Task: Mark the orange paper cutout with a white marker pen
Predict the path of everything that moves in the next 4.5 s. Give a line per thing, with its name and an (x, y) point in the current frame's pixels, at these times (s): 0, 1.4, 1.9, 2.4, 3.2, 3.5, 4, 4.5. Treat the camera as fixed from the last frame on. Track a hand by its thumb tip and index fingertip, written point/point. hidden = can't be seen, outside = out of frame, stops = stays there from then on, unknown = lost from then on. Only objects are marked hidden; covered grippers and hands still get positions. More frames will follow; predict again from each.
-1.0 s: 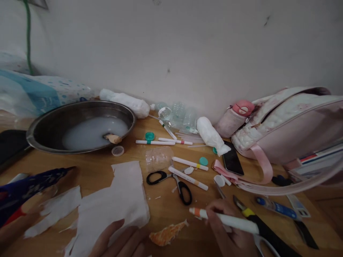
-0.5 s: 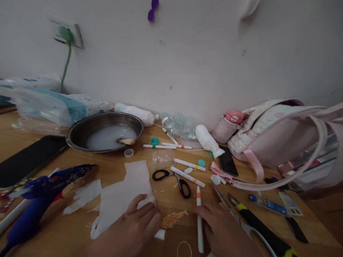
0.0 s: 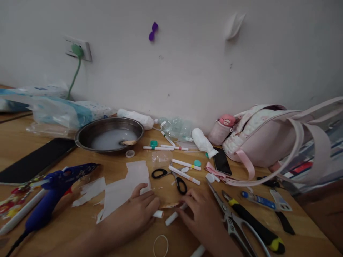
white marker pen with orange band: (176, 213) (178, 221) (185, 213) (185, 216) (178, 213) (177, 214) stops
white marker cap: (157, 214) (143, 197) (145, 208) stops
orange paper cutout: (169, 205) (169, 205) (159, 216) stops
left hand: (148, 208)/(155, 215) (145, 207)/(146, 210) (143, 223)/(147, 223) stops
right hand: (181, 208)/(178, 205) (195, 217)/(180, 212) (179, 210)/(180, 212) (174, 214)/(174, 215) (170, 213)/(170, 211) (169, 212)/(169, 211) (169, 214)/(166, 213) (169, 214)/(168, 215)

